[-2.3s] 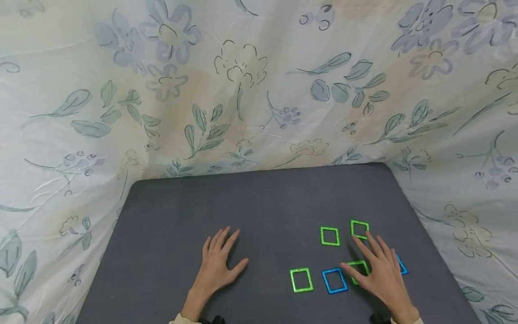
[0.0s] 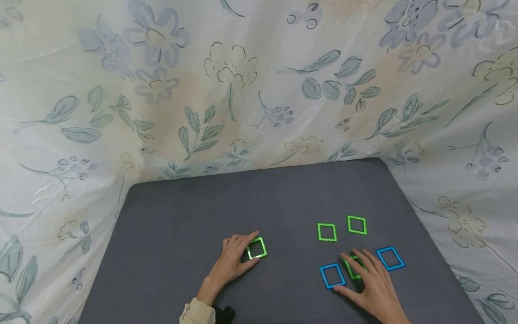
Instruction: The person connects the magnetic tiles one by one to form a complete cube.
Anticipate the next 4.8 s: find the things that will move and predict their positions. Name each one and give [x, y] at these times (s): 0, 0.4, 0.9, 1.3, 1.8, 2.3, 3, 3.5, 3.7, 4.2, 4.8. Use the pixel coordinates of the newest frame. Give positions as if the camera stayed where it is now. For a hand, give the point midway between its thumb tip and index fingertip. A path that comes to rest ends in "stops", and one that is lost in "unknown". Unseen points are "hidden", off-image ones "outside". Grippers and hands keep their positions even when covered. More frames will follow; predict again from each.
blue square magnetic tile: [333, 276] [333, 276] [333, 276] [333, 276] [333, 276] [333, 276] [331, 281] [315, 255] [301, 246] [271, 244] [267, 246]
left hand: [261, 247] [250, 242] [249, 240] [249, 240] [250, 241] [249, 241] [250, 241] [249, 241] [251, 241] [257, 242] [257, 242]
right hand: [340, 273] [338, 275] [334, 278] [328, 278] [326, 281] [325, 278] [326, 286] [314, 256] [299, 247] [271, 246] [266, 247]

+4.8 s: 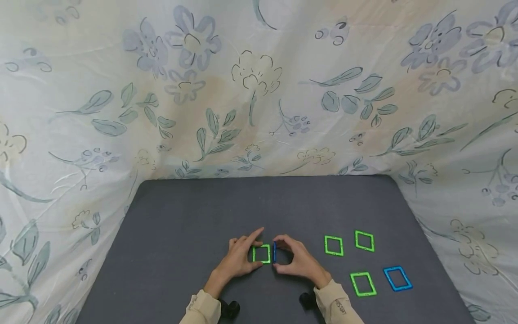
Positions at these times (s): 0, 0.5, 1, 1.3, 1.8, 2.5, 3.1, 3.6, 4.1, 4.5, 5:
blue square magnetic tile: [274, 253] [271, 253] [269, 252] [268, 252] [268, 252] [268, 253] [268, 254] [269, 249] [264, 243] stops
right hand: [274, 254] [269, 256] [268, 255] [267, 254] [267, 255] [266, 256] [266, 255] [273, 250] [294, 239] [314, 237] [325, 241]

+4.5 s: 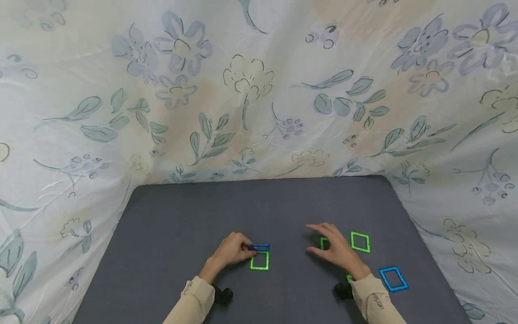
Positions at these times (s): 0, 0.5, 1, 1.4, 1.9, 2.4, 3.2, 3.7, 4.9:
green square magnetic tile: [329, 247] [329, 247] [329, 247] [330, 247] [330, 249] [326, 246] [292, 250] [275, 255] [270, 261]
right hand: [310, 240] [321, 243] [326, 248] [327, 251] [327, 252] [323, 247] [292, 252] [275, 255] [267, 261]

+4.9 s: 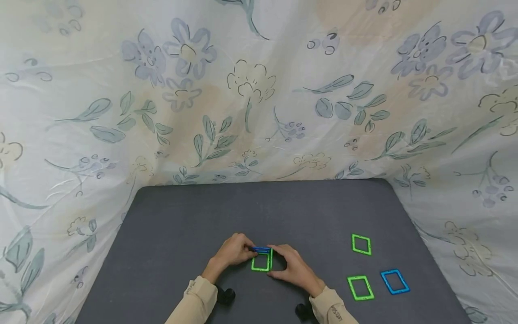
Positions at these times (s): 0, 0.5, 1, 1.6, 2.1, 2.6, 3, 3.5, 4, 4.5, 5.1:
blue square magnetic tile: [260, 250] [260, 249] [260, 249] [261, 252] [261, 252] [255, 255] [249, 259] stops
green square magnetic tile: [270, 259] [270, 258] [270, 258] [271, 259] [271, 260] [269, 258] [264, 254] [258, 251] stops
left hand: [259, 255] [258, 256] [259, 250] [274, 249] [275, 251] [270, 250] [261, 249] [255, 250] stops
right hand: [267, 260] [267, 260] [266, 260] [267, 262] [267, 263] [273, 258] [302, 249] [330, 252] [346, 268] [351, 284] [353, 289]

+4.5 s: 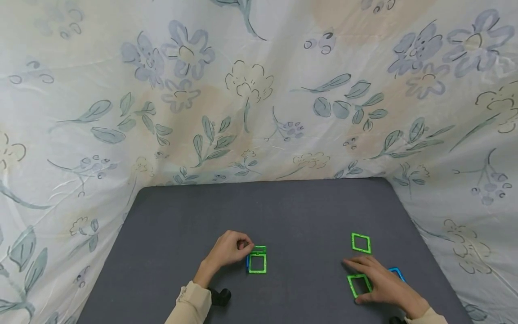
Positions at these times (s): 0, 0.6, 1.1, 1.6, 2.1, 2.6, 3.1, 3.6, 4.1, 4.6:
green square magnetic tile: [360, 286] [360, 285] [360, 285] [358, 281] [351, 271] [326, 261] [304, 257] [284, 255] [275, 256] [269, 257]
right hand: [350, 283] [351, 289] [351, 289] [353, 283] [350, 271] [327, 261] [304, 258] [283, 255] [275, 257] [269, 259]

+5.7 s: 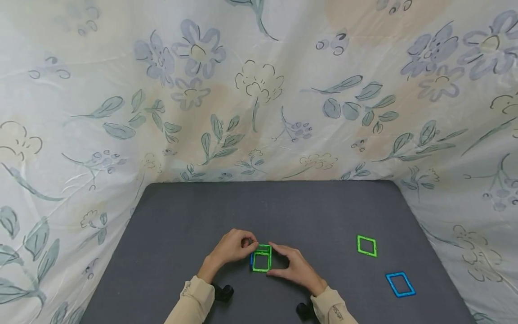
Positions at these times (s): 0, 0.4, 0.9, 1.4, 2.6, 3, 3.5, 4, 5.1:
blue square magnetic tile: [252, 261] [251, 260] [250, 260] [251, 259] [250, 272] [253, 275] [256, 277] stops
green square magnetic tile: [262, 249] [262, 249] [262, 249] [262, 249] [252, 257] [252, 258] [248, 262] stops
green square magnetic tile: [270, 257] [270, 257] [269, 258] [269, 258] [265, 258] [265, 257] [259, 256] stops
left hand: [259, 247] [259, 246] [258, 246] [257, 244] [258, 254] [256, 256] [253, 260] stops
right hand: [268, 259] [268, 259] [267, 261] [267, 261] [265, 261] [272, 259] [314, 238] [352, 242] [354, 242]

